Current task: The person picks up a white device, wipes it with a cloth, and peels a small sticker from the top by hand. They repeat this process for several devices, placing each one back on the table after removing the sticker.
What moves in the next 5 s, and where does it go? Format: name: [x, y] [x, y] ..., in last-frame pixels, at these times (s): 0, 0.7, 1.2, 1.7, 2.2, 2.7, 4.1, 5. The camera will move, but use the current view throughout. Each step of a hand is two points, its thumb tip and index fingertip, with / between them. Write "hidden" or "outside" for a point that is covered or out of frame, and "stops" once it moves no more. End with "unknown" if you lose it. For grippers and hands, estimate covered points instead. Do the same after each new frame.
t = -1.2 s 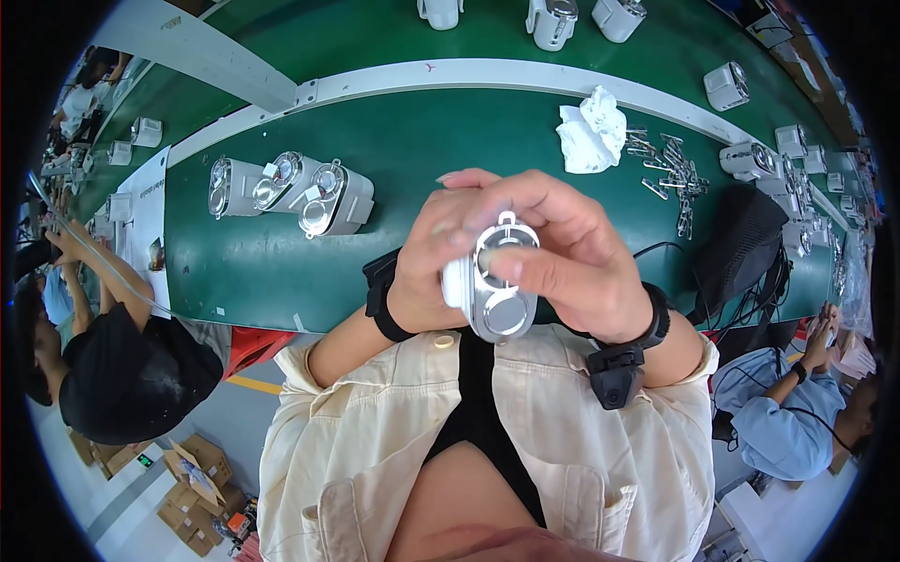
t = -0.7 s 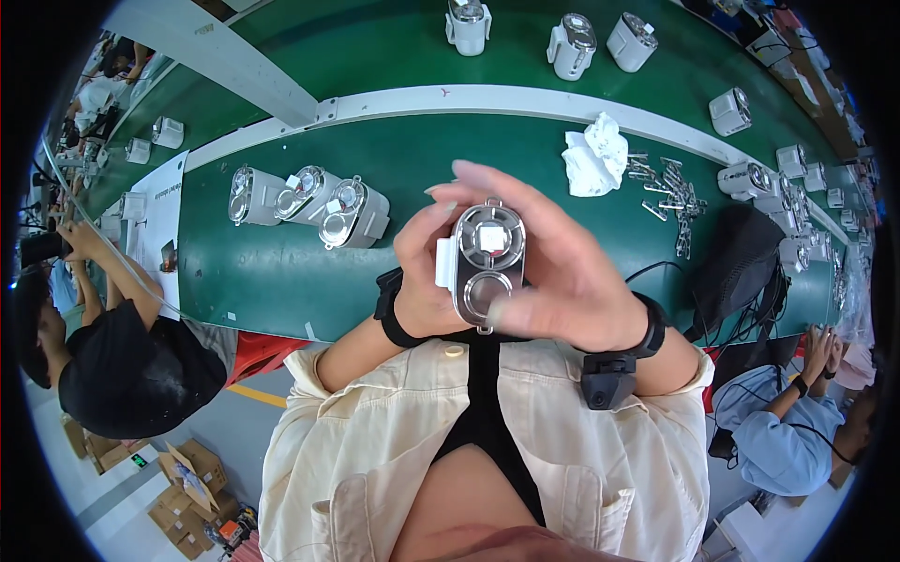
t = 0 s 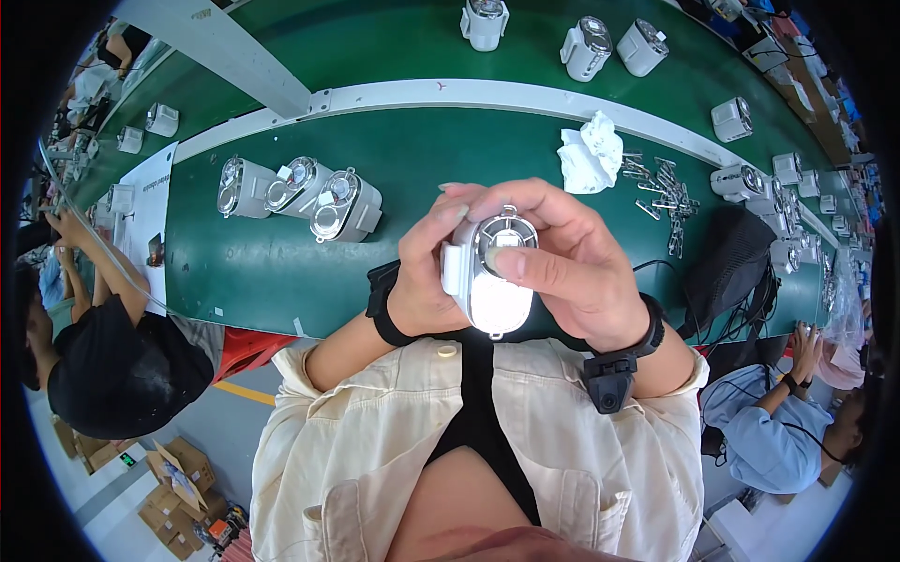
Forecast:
white device with chrome top: [492, 274] [437, 152] [435, 24] stops
white device with chrome top: [641, 46] [641, 46] [641, 46] [693, 56] [448, 213] [481, 251] [498, 274] [490, 269]
left hand: [525, 285]/[464, 216] [496, 249]/[380, 144] [490, 237]/[388, 146] [498, 249]/[423, 150] [500, 255]/[425, 144] [515, 278]/[469, 174] [524, 306]/[490, 201] [525, 307]/[487, 203]
right hand: [506, 257]/[477, 211] [422, 193]/[428, 73] outside [685, 54]/[714, 25] [507, 258]/[465, 156] [532, 237]/[527, 211] [531, 247]/[483, 195] [513, 301]/[470, 192]

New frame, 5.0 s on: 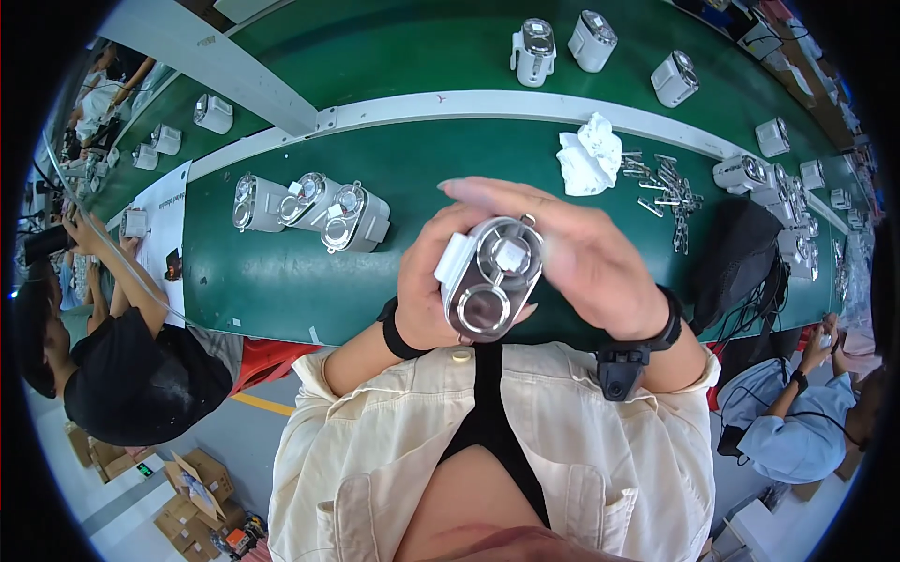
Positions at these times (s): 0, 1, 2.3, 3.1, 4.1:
white device with chrome top: [489, 277] [428, 66] stops
white device with chrome top: [592, 41] [592, 41] [571, 102] [479, 265] [482, 246]
left hand: [527, 313]/[485, 214] [337, 178]/[395, 124] [508, 228]/[477, 158] [460, 316]/[485, 211] [499, 260]/[442, 212]
right hand: [507, 305]/[464, 205] [471, 206]/[441, 159] [604, 137]/[563, 65] [539, 232]/[517, 206] [528, 213]/[525, 201]

